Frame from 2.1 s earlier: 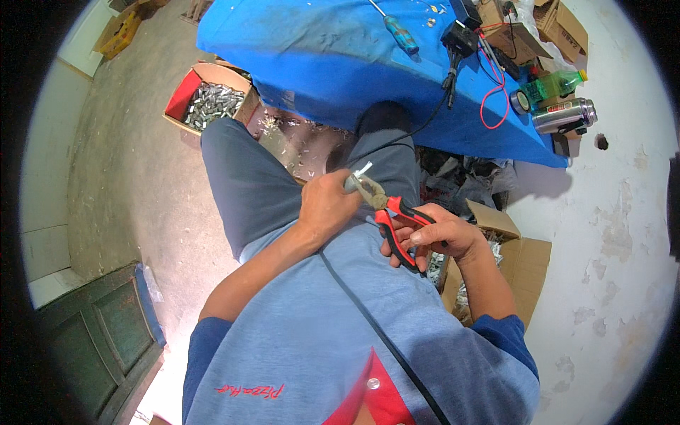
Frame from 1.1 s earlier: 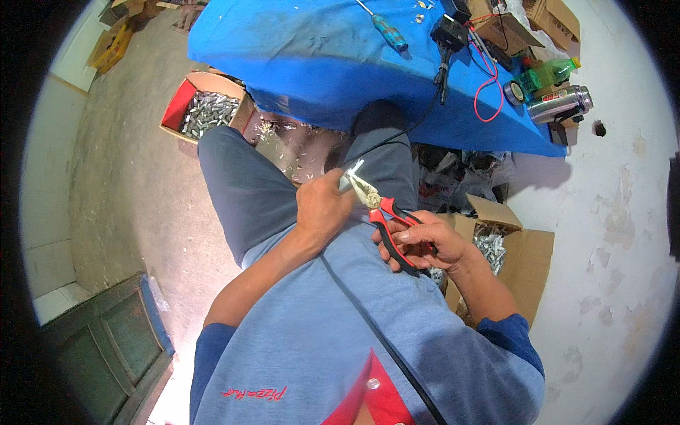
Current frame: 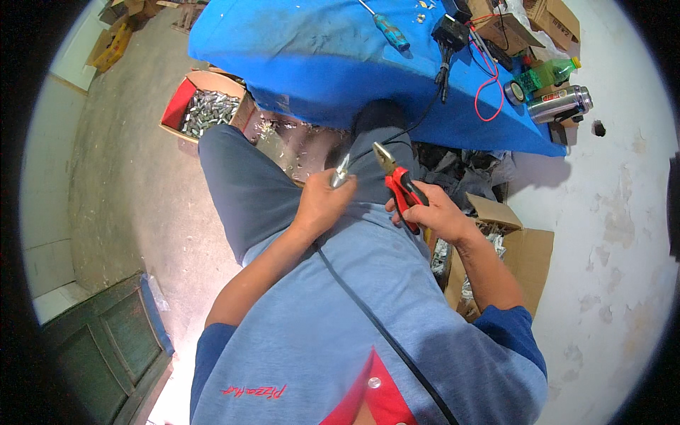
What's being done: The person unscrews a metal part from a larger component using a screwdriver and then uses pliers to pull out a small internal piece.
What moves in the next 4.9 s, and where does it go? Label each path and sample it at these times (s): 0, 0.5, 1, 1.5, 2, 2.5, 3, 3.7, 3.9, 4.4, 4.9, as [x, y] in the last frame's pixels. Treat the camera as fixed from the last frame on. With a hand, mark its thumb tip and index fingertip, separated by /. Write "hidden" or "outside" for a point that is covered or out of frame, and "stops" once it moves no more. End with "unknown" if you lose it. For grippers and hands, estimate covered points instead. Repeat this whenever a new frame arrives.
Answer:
red and black pliers: [398, 183] [377, 190] [372, 188] [378, 198] [384, 199] [373, 194] [372, 192] [377, 171] [372, 187] stops
silver cylindrical metal component: [339, 176] [336, 175] [334, 175] [331, 179] [335, 179] [333, 178] [333, 179] [325, 177] [325, 175] [332, 177] [333, 175]
left hand: [354, 178]/[345, 190] [348, 179]/[346, 187] [345, 179]/[340, 186] [352, 182]/[361, 183] [352, 186]/[358, 188] [347, 182]/[345, 186] [344, 185]/[344, 186] [347, 177]/[339, 196] [342, 174]/[337, 191] [343, 179]/[342, 179] [343, 177]/[341, 180]
right hand: [408, 213]/[392, 195] [399, 220]/[389, 193] [395, 218]/[385, 198] [414, 221]/[370, 219] [406, 234]/[380, 216] [397, 228]/[381, 198] [396, 226]/[377, 204] [393, 210]/[373, 175] [395, 221]/[372, 181] [383, 225]/[375, 179] [387, 224]/[380, 177]

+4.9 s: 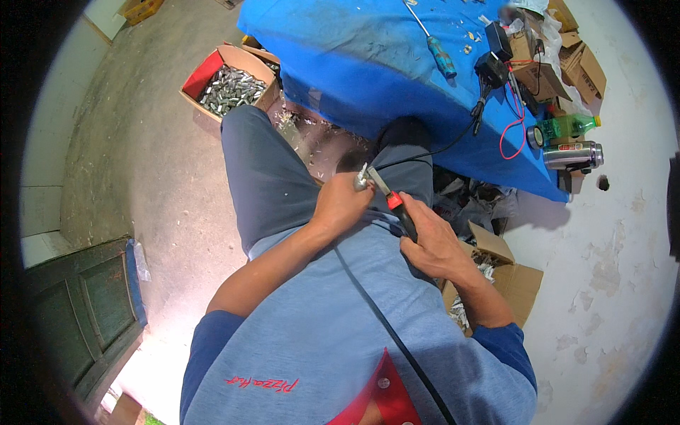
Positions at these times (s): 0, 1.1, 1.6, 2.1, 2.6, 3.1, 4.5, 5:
red and black pliers: [395, 202] [402, 201] [400, 200] [401, 200] [391, 190] [386, 180] [391, 199] [391, 163]
silver cylindrical metal component: [360, 182] [365, 185] [362, 184] [364, 187] [358, 184] [346, 181] [353, 189] [360, 194]
left hand: [371, 185]/[367, 188] [377, 194]/[370, 199] [373, 193]/[365, 197] [372, 195]/[366, 197] [373, 195]/[366, 202] [366, 188]/[355, 198] [371, 201]/[363, 210] [374, 212]/[362, 214]
right hand: [406, 238]/[407, 193] [416, 232]/[411, 198] [414, 234]/[402, 199] [417, 232]/[407, 192] [405, 202]/[407, 182] [403, 204]/[382, 196] [412, 226]/[401, 192] [375, 183]/[367, 169]

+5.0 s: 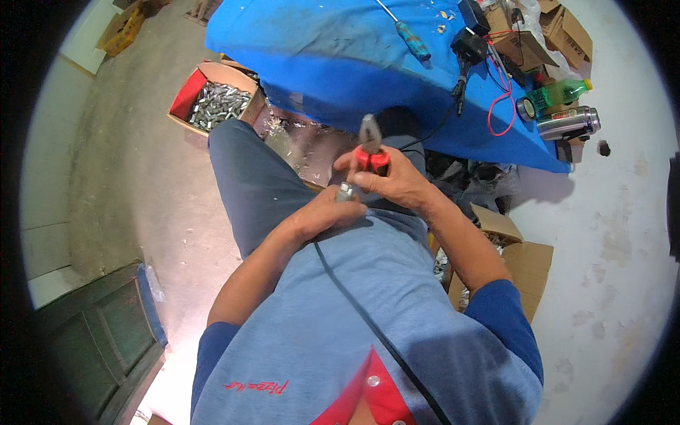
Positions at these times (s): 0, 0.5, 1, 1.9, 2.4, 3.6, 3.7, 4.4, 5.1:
red and black pliers: [372, 157] [356, 169] [381, 178] [376, 191] [375, 191] [379, 199] stops
silver cylindrical metal component: [346, 192] [340, 192] [339, 188] [335, 182] [337, 182] [343, 188] [342, 189] [338, 196] [335, 189]
left hand: [363, 209]/[351, 212] [359, 207]/[359, 205] [363, 191]/[356, 203] [347, 183]/[348, 189] [348, 185]/[350, 190] [352, 192]/[349, 199] [352, 193]/[348, 199] [348, 198]/[345, 209] [346, 191]/[347, 198]
right hand: [357, 180]/[349, 167] [340, 192]/[344, 180] [374, 202]/[368, 188] [392, 220]/[387, 179] [394, 220]/[387, 179] [392, 219]/[384, 190] [393, 220]/[385, 190] [386, 216]/[380, 195] [390, 221]/[378, 187]

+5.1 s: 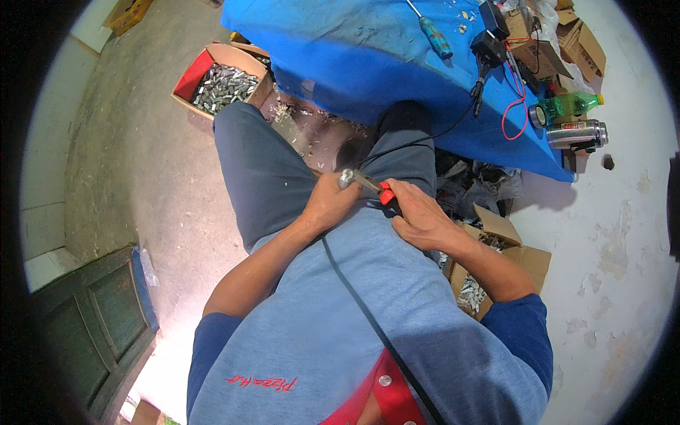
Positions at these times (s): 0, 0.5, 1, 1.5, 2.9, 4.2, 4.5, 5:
red and black pliers: [386, 193] [383, 190] [384, 195] [387, 190] [379, 195] [452, 42] stops
left hand: [357, 183]/[357, 190] [358, 181]/[354, 192] [358, 186]/[360, 193] [363, 182]/[357, 199] [354, 188]/[356, 194] [350, 179]/[341, 194] [354, 176]/[355, 170] [352, 174]/[352, 183]
right hand: [400, 216]/[390, 181] [399, 212]/[393, 184] [396, 211]/[391, 190] [397, 211]/[390, 182] [392, 213]/[382, 187] [455, 20]/[468, 18] [298, 173]/[304, 164] [325, 135]/[336, 143]

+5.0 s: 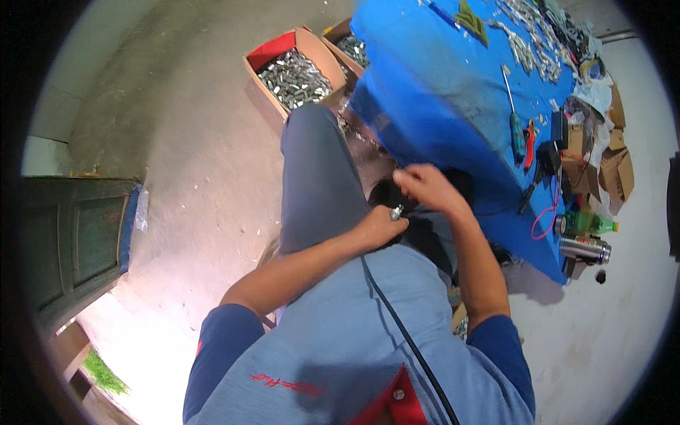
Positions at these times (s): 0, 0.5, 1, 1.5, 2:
silver cylindrical metal component: [396, 212] [448, 190] hidden hidden hidden
left hand: [404, 222]/[398, 228] [410, 221]/[402, 229] [406, 208]/[405, 218] stops
right hand: [398, 179]/[401, 189] [445, 191]/[447, 184] [418, 104]/[411, 98] [361, 197]/[361, 204] [365, 199]/[364, 206]

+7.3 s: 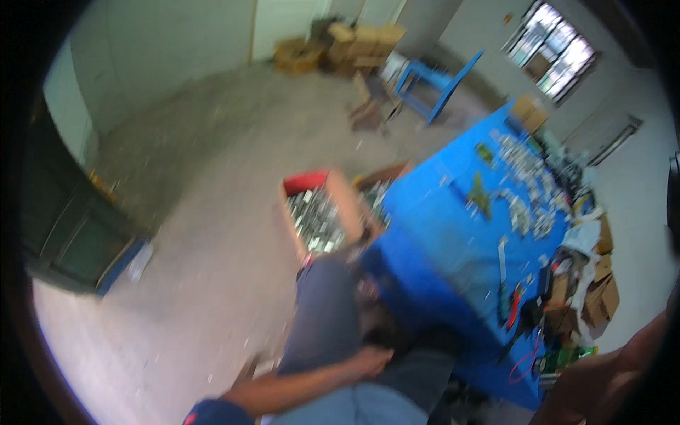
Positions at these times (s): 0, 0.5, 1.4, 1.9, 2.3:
left hand: [393, 349]/[385, 363] [382, 345]/[375, 345] [370, 341]/[365, 351] [413, 281]/[398, 295] [452, 234]/[438, 244]

